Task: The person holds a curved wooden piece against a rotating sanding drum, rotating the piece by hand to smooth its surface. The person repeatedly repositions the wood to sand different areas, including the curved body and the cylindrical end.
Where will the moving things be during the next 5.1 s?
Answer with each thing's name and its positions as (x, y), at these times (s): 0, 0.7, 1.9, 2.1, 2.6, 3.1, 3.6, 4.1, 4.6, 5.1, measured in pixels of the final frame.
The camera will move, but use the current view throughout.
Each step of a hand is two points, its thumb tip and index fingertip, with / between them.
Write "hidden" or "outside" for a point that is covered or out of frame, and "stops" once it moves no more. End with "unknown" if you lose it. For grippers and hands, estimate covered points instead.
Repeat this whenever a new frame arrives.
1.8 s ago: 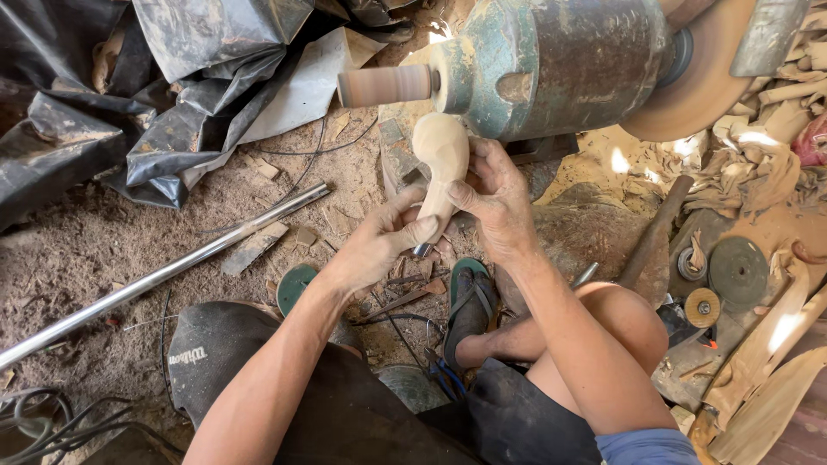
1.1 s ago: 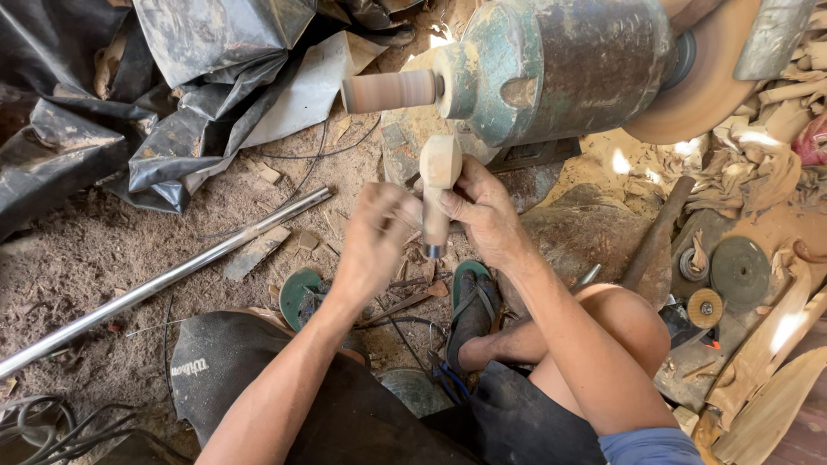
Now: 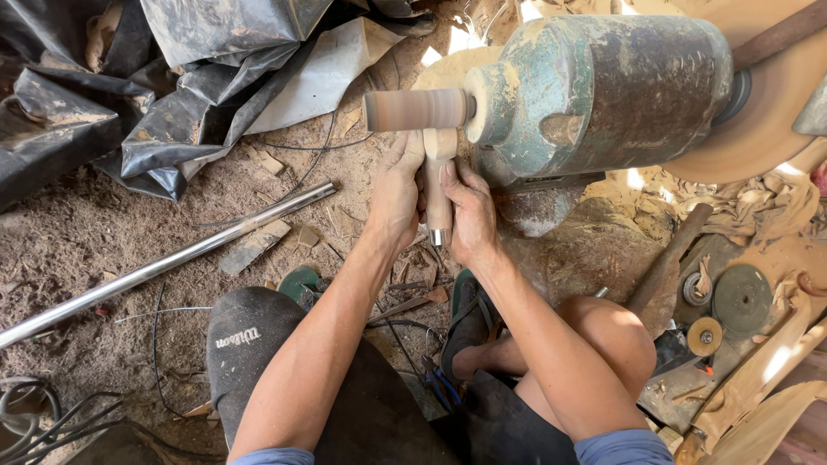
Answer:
curved wooden handle with metal ferrule: (439, 178) (438, 160) (439, 182) (439, 173) (438, 170) (441, 180) (450, 186) (442, 179) (441, 165) (437, 153)
left hand: (417, 133)/(435, 125) (416, 120)/(424, 131) (414, 135)/(434, 130) (413, 128)/(432, 128) (415, 128)/(430, 135) (417, 136)/(436, 126) (431, 168)/(439, 140) (413, 145)/(437, 134) (414, 133)/(437, 130) (414, 126)/(432, 130)
right hand: (449, 162)/(428, 163) (446, 137)/(428, 134) (447, 163)/(425, 169) (448, 149)/(427, 157) (446, 147)/(427, 155) (451, 165)/(429, 167) (454, 182)/(455, 152) (418, 223)/(417, 207) (416, 213)/(419, 211) (416, 200)/(413, 194)

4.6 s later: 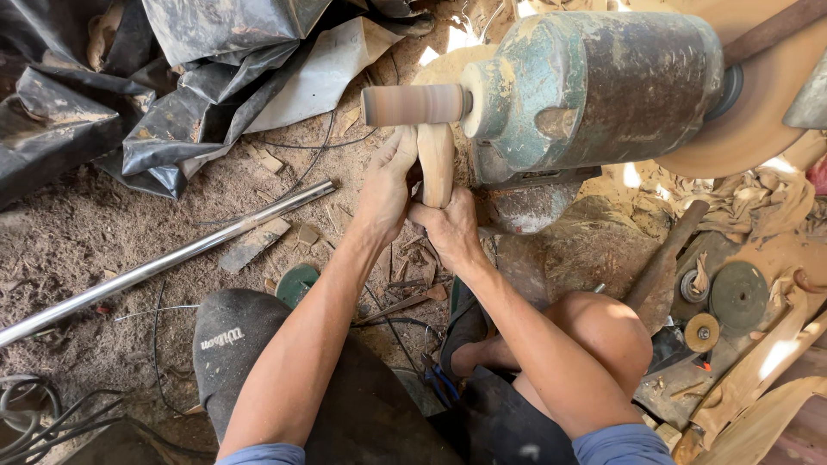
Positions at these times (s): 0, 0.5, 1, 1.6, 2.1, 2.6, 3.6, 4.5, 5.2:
curved wooden handle with metal ferrule: (437, 163) (432, 151) (434, 164) (436, 163) (434, 145) (436, 162) (441, 139) (437, 170) (441, 155)
left hand: (409, 131)/(433, 128) (409, 124)/(428, 128) (406, 133)/(429, 125) (411, 134)/(435, 133) (417, 120)/(434, 121) (412, 134)/(440, 125) (419, 113)/(435, 108) (410, 145)/(433, 130) (414, 126)/(432, 113)
right hand: (412, 211)/(415, 209) (412, 198)/(409, 192) (411, 211)/(407, 199) (413, 212)/(415, 209) (418, 188)/(419, 185) (423, 209)/(426, 208) (435, 174)/(436, 170) (432, 219)/(433, 207) (428, 197)/(429, 185)

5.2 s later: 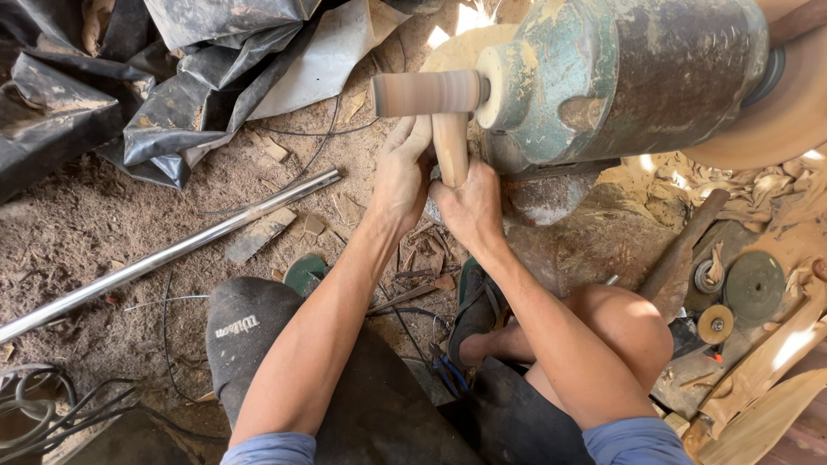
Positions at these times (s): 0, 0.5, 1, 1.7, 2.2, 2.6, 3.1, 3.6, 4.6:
curved wooden handle with metal ferrule: (451, 145) (448, 163) (451, 137) (448, 150) (451, 160) (443, 154) (437, 136) (442, 150) (429, 143)
left hand: (424, 115)/(442, 100) (421, 147)/(442, 125) (422, 106)/(443, 95) (420, 121)/(442, 102) (428, 136)/(446, 117) (424, 126)/(436, 104) (421, 110)/(439, 114) (429, 123)/(440, 104) (423, 113)/(432, 109)
right hand: (438, 188)/(439, 176) (439, 203)/(445, 190) (443, 184)/(446, 173) (446, 197)/(449, 176) (434, 208)/(441, 181) (420, 194)/(428, 162) (417, 160)/(422, 137) (413, 188)/(428, 161) (397, 175)/(407, 157)

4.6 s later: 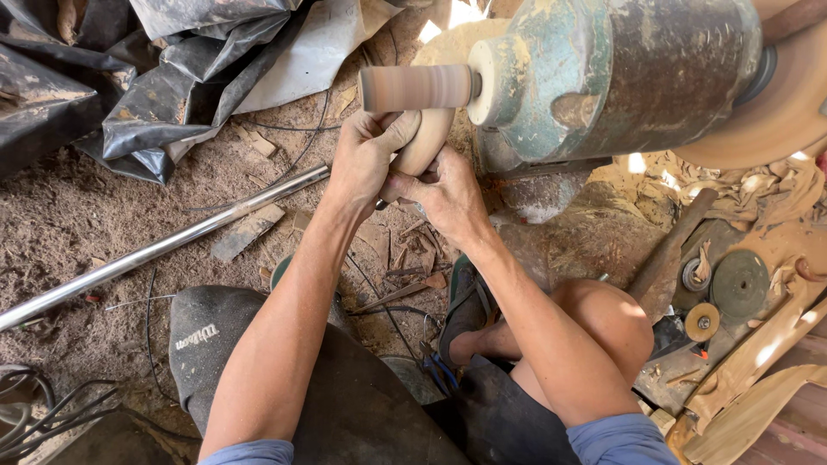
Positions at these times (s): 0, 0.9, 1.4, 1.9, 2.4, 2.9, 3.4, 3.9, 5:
left hand: (415, 114)/(425, 109) (425, 141)/(435, 110) (414, 103)/(429, 102) (417, 113)/(431, 97) (424, 132)/(434, 102) (410, 118)/(420, 105) (413, 127)/(424, 112) (416, 133)/(420, 110) (409, 128)/(418, 117)
right hand: (388, 177)/(399, 158) (397, 195)/(417, 164) (409, 165)/(422, 140) (402, 178)/(420, 151) (404, 187)/(422, 159) (393, 184)/(397, 169) (386, 189)/(399, 159) (389, 192)/(391, 174) (390, 186)/(386, 172)

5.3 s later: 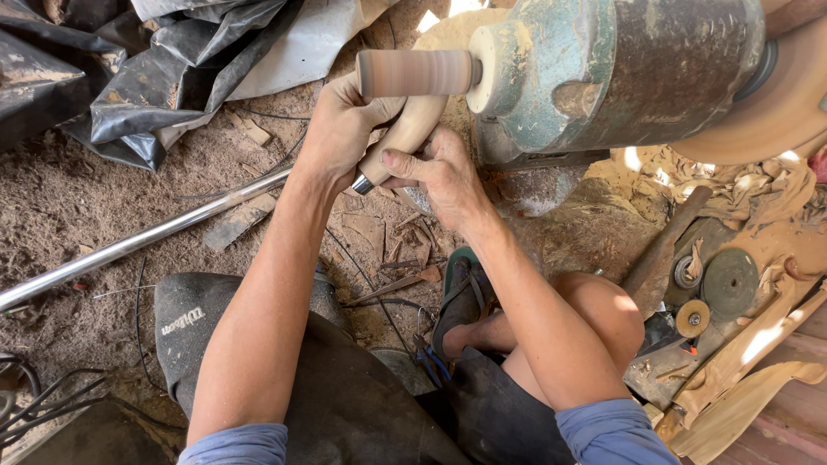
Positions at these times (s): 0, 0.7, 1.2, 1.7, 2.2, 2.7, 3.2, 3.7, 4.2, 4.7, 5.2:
curved wooden handle with metal ferrule: (408, 132) (423, 139) (418, 120) (424, 137) (430, 136) (427, 122) (432, 154) (444, 160) (437, 167) (439, 164) (440, 171)
left hand: (403, 92)/(409, 86) (410, 110)/(421, 95) (402, 91)/(412, 85) (412, 114)/(421, 93) (412, 110)/(425, 92) (410, 94)/(425, 95) (413, 129)/(429, 112) (428, 141)/(427, 116) (421, 135)/(427, 114) stops
right hand: (390, 155)/(383, 143) (386, 182)/(399, 155) (386, 156)/(396, 128) (387, 177)/(407, 146) (401, 181)/(421, 151) (395, 159)/(419, 118) (409, 194)/(429, 163) (438, 184)/(459, 144) (457, 149)/(428, 143) (462, 144)/(421, 155) (458, 146)/(421, 156)

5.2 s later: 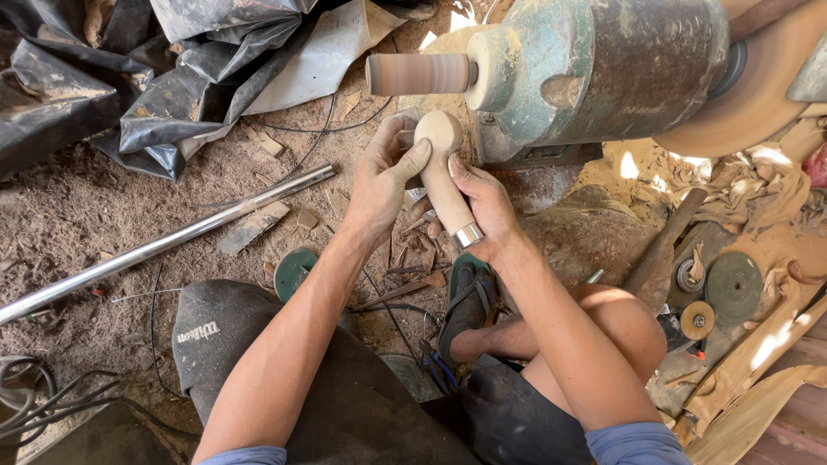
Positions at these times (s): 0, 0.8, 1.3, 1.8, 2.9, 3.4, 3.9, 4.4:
curved wooden handle with metal ferrule: (442, 178) (441, 150) (442, 144) (440, 150) (436, 169) (445, 143) (442, 147) (426, 170)
left hand: (424, 143)/(425, 123) (402, 113)/(416, 96) (402, 108)/(413, 93) (401, 112)/(417, 97) (410, 130)/(425, 104) (401, 108)/(412, 90) (399, 107)/(414, 93) (416, 128)/(422, 105)
right hand: (458, 154)/(424, 164) (457, 124)/(425, 133) (455, 114)/(422, 129) (454, 119)/(420, 134) (450, 149)/(419, 157) (459, 114)/(427, 129) (450, 116)/(422, 131) (445, 162)/(433, 131)

